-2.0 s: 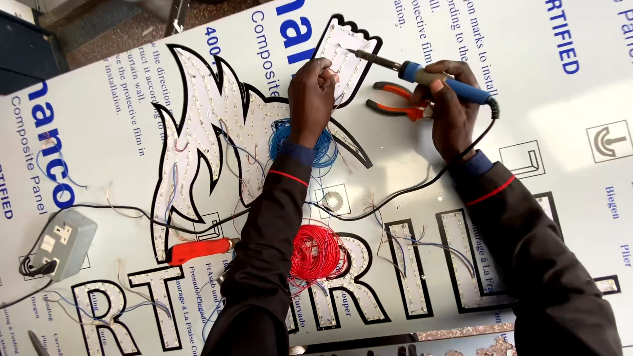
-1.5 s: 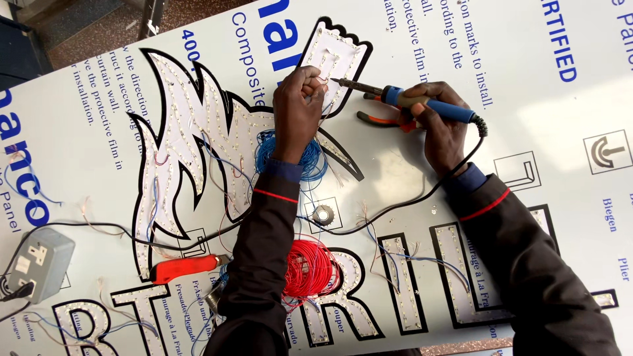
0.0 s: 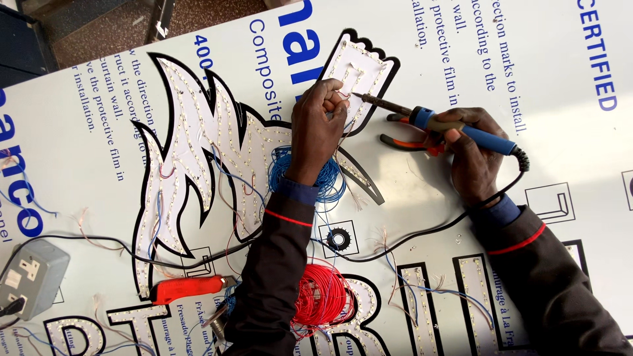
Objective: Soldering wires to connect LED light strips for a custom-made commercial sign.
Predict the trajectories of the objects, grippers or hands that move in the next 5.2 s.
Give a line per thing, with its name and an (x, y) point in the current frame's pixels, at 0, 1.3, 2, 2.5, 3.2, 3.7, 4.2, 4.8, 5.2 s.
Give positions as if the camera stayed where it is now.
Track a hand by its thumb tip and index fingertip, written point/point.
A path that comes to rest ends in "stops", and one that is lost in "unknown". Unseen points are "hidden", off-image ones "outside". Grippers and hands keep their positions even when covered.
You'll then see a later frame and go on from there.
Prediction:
blue-handled soldering iron: (431, 122) (431, 121) (432, 119) (433, 119) (434, 119) (442, 104) (444, 102) (435, 105) (382, 153)
left hand: (343, 102)/(343, 86) (343, 103)/(342, 84) (343, 103)/(343, 83) (344, 103)/(343, 83) (344, 102)/(343, 80) (344, 108)/(343, 86) (331, 124)/(328, 119) (315, 142)/(306, 127) (203, 289)/(203, 263)
right hand: (450, 131)/(442, 118) (452, 128)/(445, 120) (454, 127)/(448, 119) (455, 127)/(448, 119) (458, 126)/(449, 117) (427, 146)/(433, 114) (425, 136)/(424, 115) (413, 144)/(406, 132) (363, 184)/(364, 194)

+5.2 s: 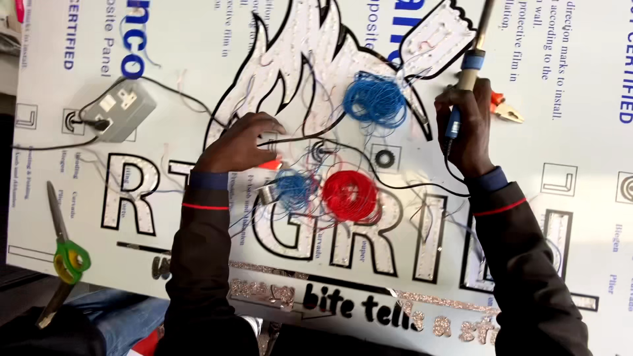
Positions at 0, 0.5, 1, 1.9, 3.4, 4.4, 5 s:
blue-handled soldering iron: (471, 67) (459, 116) (487, 126) (469, 69) (529, 100) (446, 19) (447, 22)
red utility knife: (267, 163) (231, 142) (440, 136) (439, 75) (491, 91) (488, 101) (488, 101)
left hand: (276, 153)/(282, 134) (243, 147)/(237, 130) (420, 118)/(427, 102) (412, 56)/(416, 57) (416, 58)/(418, 53) (423, 45)/(424, 45) (423, 47)/(425, 45)
right hand: (443, 95)/(443, 99) (426, 144)/(435, 140) (434, 157)/(458, 152) (437, 92)/(445, 84) (472, 117)/(490, 109) (422, 43)/(426, 39) (423, 43)/(428, 41)

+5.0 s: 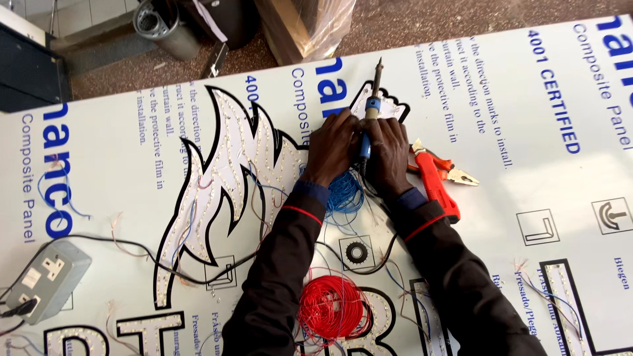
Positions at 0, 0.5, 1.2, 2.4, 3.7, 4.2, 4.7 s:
blue-handled soldering iron: (372, 110) (371, 108) (373, 103) (422, 153) (402, 200) stops
left hand: (358, 132)/(358, 130) (357, 132)/(358, 128) (340, 117)/(340, 119) (358, 118)/(368, 126) (360, 123)/(365, 126) (362, 121)/(371, 131) (354, 127)/(364, 136)
right hand: (356, 132)/(360, 129) (354, 134)/(362, 129) (361, 129)/(362, 123) (401, 174)/(404, 175) (395, 231)/(398, 210) stops

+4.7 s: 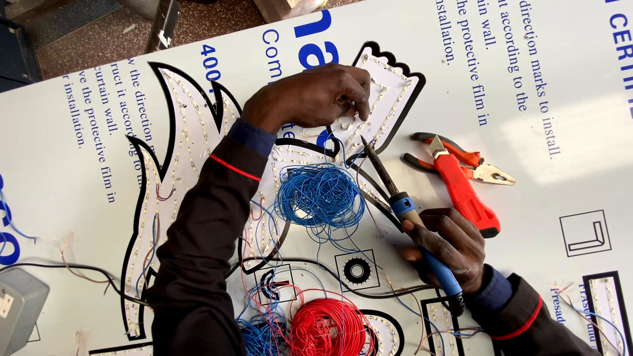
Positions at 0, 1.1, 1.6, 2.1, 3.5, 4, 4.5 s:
blue-handled soldering iron: (407, 212) (401, 201) (400, 192) (402, 190) (409, 196) (407, 190) (407, 188)
left hand: (348, 111)/(362, 123) (349, 112)/(351, 122) (341, 109)/(347, 121) (340, 111)/(349, 121) (348, 107)/(352, 118) (360, 107)/(365, 114) (356, 107)/(370, 111)
right hand: (406, 249)/(408, 225) (405, 239)/(405, 213) (405, 228)/(402, 203) (408, 226)/(405, 199) (417, 233)/(415, 208) (416, 225)/(412, 200) (417, 224)/(413, 198)

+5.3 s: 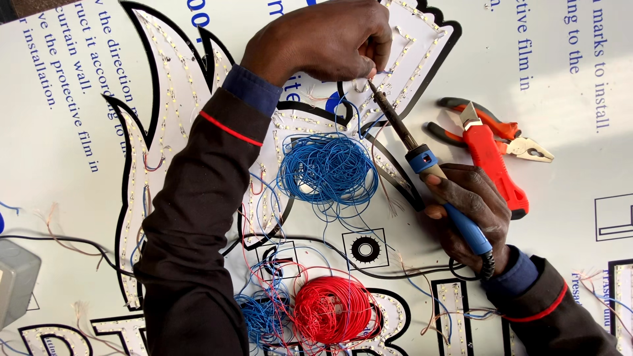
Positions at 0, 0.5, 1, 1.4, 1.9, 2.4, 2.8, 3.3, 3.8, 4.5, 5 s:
blue-handled soldering iron: (426, 166) (427, 165) (426, 165) (429, 167) (440, 173) (449, 175) (435, 169) (434, 164) (433, 163) (432, 162) (438, 166)
left hand: (363, 71)/(371, 76) (369, 70)/(370, 77) (371, 71)/(372, 79) (369, 75)/(371, 76) (370, 73)/(370, 76) (338, 37)/(364, 33) (362, 60)/(374, 59) (373, 74)/(375, 72) (372, 80)/(374, 78) (362, 72)/(371, 74) (359, 72)/(370, 75)
right hand: (436, 207)/(433, 181) (435, 205)/(433, 178) (434, 206)/(433, 179) (438, 210)/(437, 183) (452, 216)/(448, 186) (449, 212)/(447, 184) (444, 210)/(443, 179) (444, 202)/(442, 175) (443, 201)/(443, 175) (444, 204)/(443, 176) (450, 208)/(447, 179)

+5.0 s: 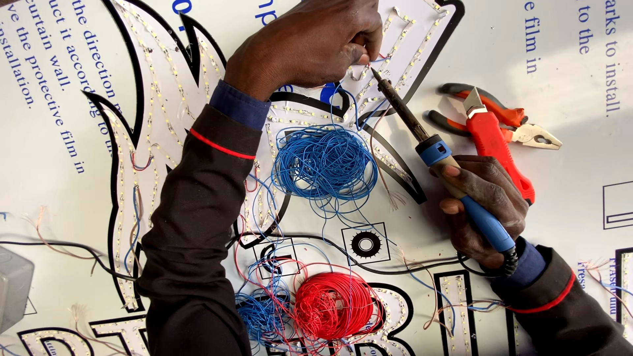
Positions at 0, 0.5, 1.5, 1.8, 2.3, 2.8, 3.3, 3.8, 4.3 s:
blue-handled soldering iron: (439, 158) (442, 159) (473, 149) (473, 153) outside (470, 252) (517, 309) (379, 313) outside
left hand: (354, 59)/(366, 62) (355, 58)/(368, 61) (368, 56)/(365, 50) (367, 45)/(372, 41) (353, 86)/(351, 66) (293, 120)/(298, 116) (341, 193)/(349, 186) (318, 306)/(328, 302) outside
right hand: (452, 201)/(449, 171) (457, 203)/(451, 171) (471, 195)/(474, 165) (471, 196)/(474, 164) outside (434, 284)/(435, 255) (442, 326)/(438, 314) (355, 329)/(346, 351) outside

